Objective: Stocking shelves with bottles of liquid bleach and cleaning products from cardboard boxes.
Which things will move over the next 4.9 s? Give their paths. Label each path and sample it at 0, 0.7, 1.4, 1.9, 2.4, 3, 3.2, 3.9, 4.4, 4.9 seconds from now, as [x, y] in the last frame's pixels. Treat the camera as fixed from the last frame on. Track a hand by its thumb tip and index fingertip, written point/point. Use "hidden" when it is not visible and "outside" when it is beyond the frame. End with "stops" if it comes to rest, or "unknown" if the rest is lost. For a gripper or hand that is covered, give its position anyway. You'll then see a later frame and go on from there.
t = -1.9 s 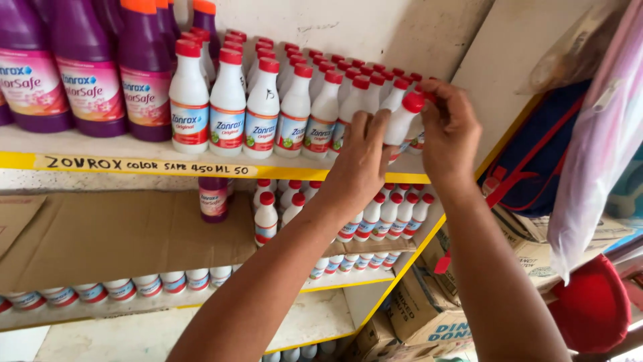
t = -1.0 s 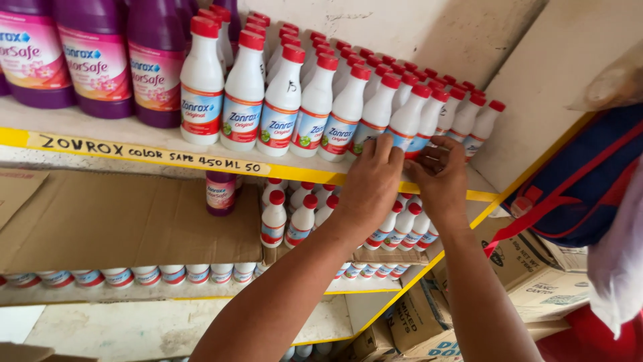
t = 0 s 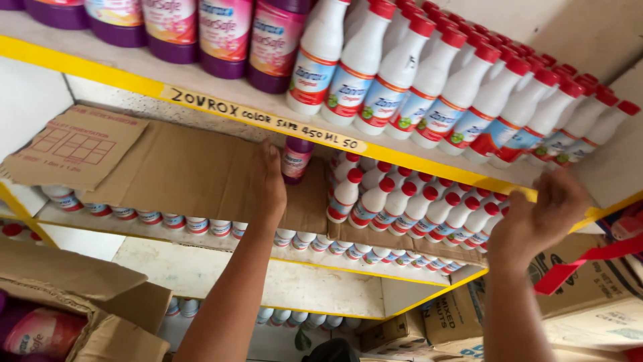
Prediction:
purple bleach bottle with orange cap: [296, 159] [332, 158] [335, 155] [323, 154] stops
purple bleach bottle with orange cap: hidden hidden hidden outside outside outside outside [152, 206] [313, 180] [333, 173]
left hand: [274, 149]/[269, 137] [315, 148]/[318, 139] [317, 153]/[318, 141] [326, 164]/[325, 160] [101, 238]/[105, 227] [42, 224]/outside [41, 235]/outside [188, 235]/[175, 193] [318, 207]/[308, 180] [329, 197]/[322, 166]
right hand: [512, 194]/[544, 180] [349, 260]/[357, 244] [327, 234]/[333, 212] [331, 237]/[334, 216] [160, 276]/[155, 264] [47, 299]/[31, 253] [47, 286]/[43, 237] [201, 261]/[219, 214] [309, 227]/[325, 203] [324, 228]/[338, 201]

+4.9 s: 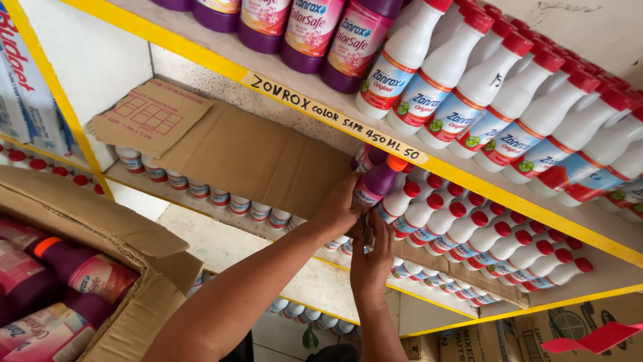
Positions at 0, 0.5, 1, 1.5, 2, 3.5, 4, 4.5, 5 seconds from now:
purple bleach bottle with orange cap: [376, 184] [379, 185] [376, 185] [360, 202] stops
purple bleach bottle with orange cap: outside outside outside outside outside outside outside [47, 206] [220, 179]
left hand: [367, 207]/[365, 175] [367, 207]/[368, 174] [366, 205]/[367, 169] [289, 211]/[291, 204] [7, 235]/outside outside [5, 224]/outside [62, 196]/[87, 190] [251, 204]/[227, 175]
right hand: [359, 236]/[377, 212] [358, 232]/[374, 208] [363, 234]/[370, 214] [289, 229]/[297, 211] [125, 274]/[114, 253] [87, 278]/[90, 255] [87, 277]/[89, 254] [107, 249]/[119, 197] [229, 216]/[256, 195]

